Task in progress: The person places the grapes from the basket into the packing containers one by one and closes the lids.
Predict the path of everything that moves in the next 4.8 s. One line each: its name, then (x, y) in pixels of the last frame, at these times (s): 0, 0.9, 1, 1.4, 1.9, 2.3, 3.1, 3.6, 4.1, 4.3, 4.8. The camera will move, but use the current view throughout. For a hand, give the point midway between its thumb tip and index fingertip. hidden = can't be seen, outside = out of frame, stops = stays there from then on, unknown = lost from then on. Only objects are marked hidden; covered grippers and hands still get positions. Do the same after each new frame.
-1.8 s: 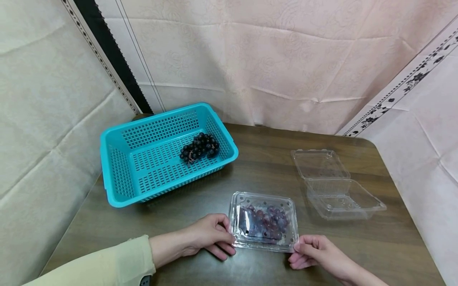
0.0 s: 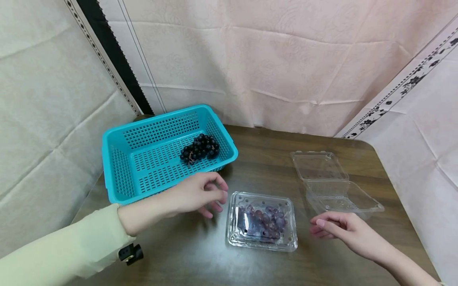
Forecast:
clear plastic clamshell container: (333, 189) (333, 189) (333, 189) (333, 189) (334, 189) (332, 192) stops
left hand: (224, 195) (218, 160) (215, 157) (205, 152) (198, 151) (197, 150) (198, 151) (198, 151) (197, 150) (196, 147) (189, 138)
right hand: (314, 223) (332, 190) (336, 188) (349, 188) (362, 193) (362, 197) (358, 208) (354, 214) stops

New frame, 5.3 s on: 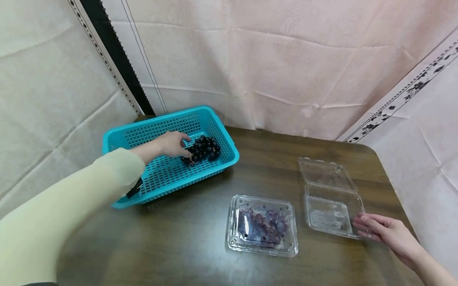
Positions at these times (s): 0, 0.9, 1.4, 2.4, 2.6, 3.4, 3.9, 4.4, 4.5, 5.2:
bunch of black grapes: (201, 149) (203, 148) (203, 149) (204, 148) (203, 148) (199, 149) (194, 144) (194, 125) (196, 123) (210, 114)
left hand: (190, 146) (196, 148) (197, 149) (195, 148) (194, 147) (192, 145) (189, 137) (186, 119) (187, 116) (202, 107)

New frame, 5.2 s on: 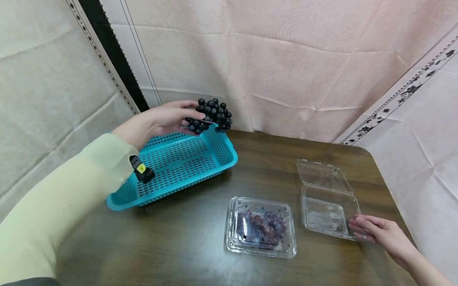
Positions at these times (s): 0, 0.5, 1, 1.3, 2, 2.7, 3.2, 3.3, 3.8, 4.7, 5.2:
bunch of black grapes: (210, 116) (237, 115) (258, 120) (267, 126) (296, 139) (318, 161) (327, 177) (328, 181) (327, 191) (330, 197) (333, 204)
left hand: (201, 109) (228, 109) (252, 115) (262, 120) (291, 133) (317, 156) (326, 172) (328, 177) (329, 188) (331, 195) (332, 202)

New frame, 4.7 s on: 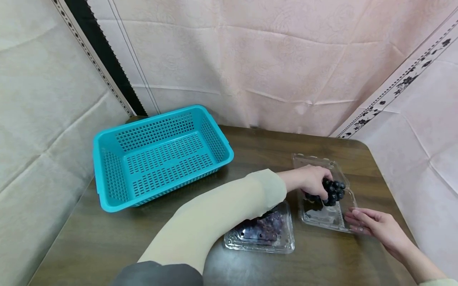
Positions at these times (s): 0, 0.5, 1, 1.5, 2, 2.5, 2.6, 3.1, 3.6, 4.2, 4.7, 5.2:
bunch of black grapes: (327, 192) (331, 199) (332, 206) (329, 210) (327, 210) (324, 207) stops
left hand: (328, 190) (329, 197) (326, 205) (323, 204) (320, 209) (325, 199) (324, 193) (313, 168) (303, 161) stops

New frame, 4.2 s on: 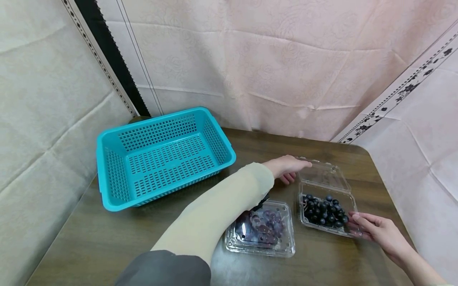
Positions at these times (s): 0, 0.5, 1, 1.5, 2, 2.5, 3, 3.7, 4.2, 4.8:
clear plastic clamshell container: (326, 198) (326, 198) (326, 197) (329, 191) (331, 193) (333, 198) (334, 202) (334, 207) stops
left hand: (304, 166) (305, 167) (305, 167) (307, 164) (313, 160) (315, 163) (319, 170) (318, 186) (316, 191) (316, 195)
right hand: (349, 217) (348, 217) (348, 217) (348, 217) (348, 217) (347, 216) (348, 217) (347, 216) (358, 214) (364, 208)

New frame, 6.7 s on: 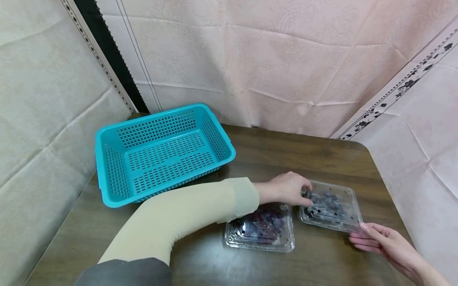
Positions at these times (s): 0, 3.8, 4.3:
bunch of black grapes: (325, 207) (333, 202) (332, 201)

